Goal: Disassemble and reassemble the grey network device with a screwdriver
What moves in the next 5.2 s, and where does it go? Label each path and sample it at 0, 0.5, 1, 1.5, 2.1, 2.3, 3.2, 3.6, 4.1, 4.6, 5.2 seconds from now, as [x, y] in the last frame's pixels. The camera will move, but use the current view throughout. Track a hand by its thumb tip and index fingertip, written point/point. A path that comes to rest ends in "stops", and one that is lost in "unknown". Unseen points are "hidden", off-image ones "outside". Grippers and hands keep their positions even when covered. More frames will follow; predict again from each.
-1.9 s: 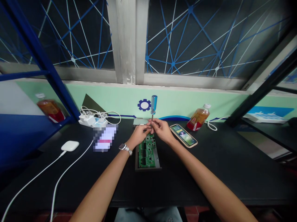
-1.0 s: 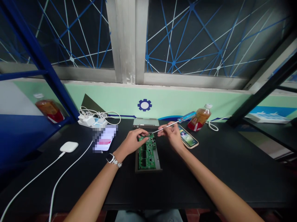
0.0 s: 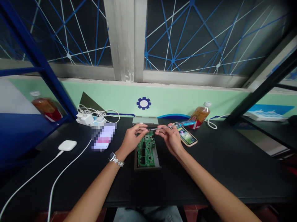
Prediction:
blue-handled screwdriver: [176, 126] [175, 127] [178, 125] [178, 123] [178, 119] [172, 116] [148, 112] stops
grey network device chassis with green circuit board: [147, 151] [147, 151] [147, 151] [147, 151] [147, 150] [153, 152] stops
small silver screw: [148, 130] [147, 131] [142, 125] hidden hidden hidden hidden hidden [125, 137] stops
left hand: [147, 131]/[147, 128] [146, 132]/[147, 132] [139, 129]/[141, 130] [125, 135]/[125, 139] [139, 133]/[145, 131] [143, 133]/[148, 133] [145, 131]/[147, 130] [144, 132]/[146, 130] [145, 130]/[147, 129] [146, 132]/[148, 130] [146, 135]/[148, 130]
right hand: [164, 127]/[170, 126] [163, 128]/[168, 127] [167, 124]/[170, 125] [165, 125]/[170, 125] [166, 124]/[167, 125] [160, 124]/[162, 125] [144, 121]/[145, 123] [143, 121]/[144, 124] [143, 118]/[146, 118] [143, 112]/[152, 118] [144, 112]/[150, 117]

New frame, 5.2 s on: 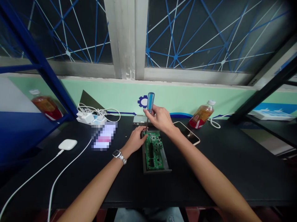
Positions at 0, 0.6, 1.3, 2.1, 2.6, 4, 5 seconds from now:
left hand: [147, 135]/[149, 129] [147, 135]/[149, 131] [147, 128]/[150, 126] [147, 128]/[149, 126] [149, 128]/[147, 127] stops
right hand: [146, 111]/[151, 115] [146, 111]/[150, 114] [145, 113]/[150, 113] [144, 116]/[148, 115] [145, 117]/[147, 119] [145, 121]/[144, 121] [145, 121]/[147, 121]

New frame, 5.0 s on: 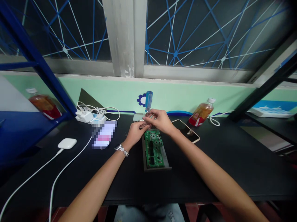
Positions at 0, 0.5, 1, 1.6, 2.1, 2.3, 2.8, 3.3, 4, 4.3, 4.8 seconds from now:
blue-handled screwdriver: [148, 112] [149, 111] [149, 111] [149, 110] [176, 119] [177, 123] stops
small silver screw: hidden hidden hidden hidden hidden [148, 132] [150, 131] [149, 130] [144, 125] [137, 129] [128, 134]
left hand: [150, 126]/[150, 126] [147, 126]/[148, 124] [148, 127]/[149, 125] [147, 126]/[147, 124] [147, 134]/[148, 131] [148, 134]/[148, 132] [148, 132]/[150, 133] [147, 132]/[148, 133] [141, 127]/[143, 128] [128, 130]/[129, 131] [126, 134]/[129, 132]
right hand: [145, 119]/[147, 119] [145, 120]/[143, 118] [146, 120]/[147, 120] [146, 118]/[147, 120] [166, 122]/[171, 121] [168, 125]/[173, 124] [167, 126]/[172, 126] [166, 127]/[172, 126] [169, 124]/[171, 126] [169, 123]/[172, 125] [167, 125]/[170, 126]

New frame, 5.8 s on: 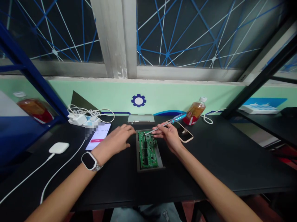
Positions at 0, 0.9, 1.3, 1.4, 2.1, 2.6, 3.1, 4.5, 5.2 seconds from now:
blue-handled screwdriver: [168, 123] [184, 114] [152, 107] [146, 106] [144, 109] [143, 110] stops
grey network device chassis with green circuit board: [149, 150] [146, 158] [145, 153] [143, 150] stops
left hand: [129, 144]/[136, 135] [148, 134]/[149, 133] [139, 131]/[142, 132] [138, 129]/[141, 130] [141, 127]/[144, 126] [142, 128]/[144, 126] [142, 128]/[145, 127] [141, 126]/[144, 124] [142, 126]/[143, 125]
right hand: [159, 125]/[162, 126] [171, 117]/[174, 118] [146, 116]/[147, 118] [142, 116]/[143, 117] [141, 117]/[141, 120] [141, 118]/[140, 120] [138, 112]/[145, 114] [140, 112]/[143, 112] [140, 111]/[145, 114]

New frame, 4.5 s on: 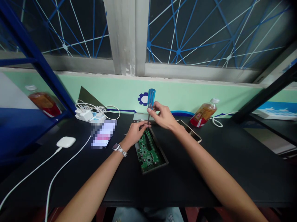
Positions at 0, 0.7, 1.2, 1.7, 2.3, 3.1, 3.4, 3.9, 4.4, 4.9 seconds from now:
right hand: [149, 111]/[152, 111] [148, 110]/[154, 113] [146, 112]/[153, 111] [146, 110]/[149, 110] [148, 120]/[148, 121] [148, 119]/[149, 119] [148, 120]/[146, 119] [148, 118]/[151, 117] [146, 120]/[148, 120] [147, 120]/[145, 120]

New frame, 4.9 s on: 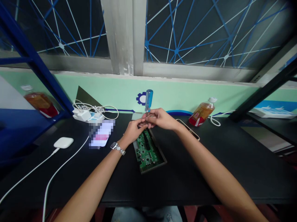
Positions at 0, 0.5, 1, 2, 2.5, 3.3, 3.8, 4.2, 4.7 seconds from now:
blue-handled screwdriver: [148, 110] [150, 107] [173, 118] [172, 125] [172, 126] [175, 126] [171, 127] [170, 127] [172, 125]
small silver screw: hidden hidden [145, 132] [146, 134] [145, 135] [125, 132] [125, 133] hidden hidden
left hand: [148, 125]/[150, 124] [147, 124]/[147, 123] [141, 136]/[142, 133] [143, 137]/[145, 136] [143, 136]/[144, 137] [125, 131]/[127, 132] [123, 134]/[125, 134] [126, 134]/[130, 132] [133, 131]/[136, 130]
right hand: [145, 119]/[143, 119] [148, 117]/[147, 118] [166, 120]/[168, 120] [163, 126]/[167, 126] [162, 127]/[166, 128] [166, 124]/[168, 127] [163, 126]/[165, 129] [161, 128]/[164, 131] [163, 127]/[166, 128]

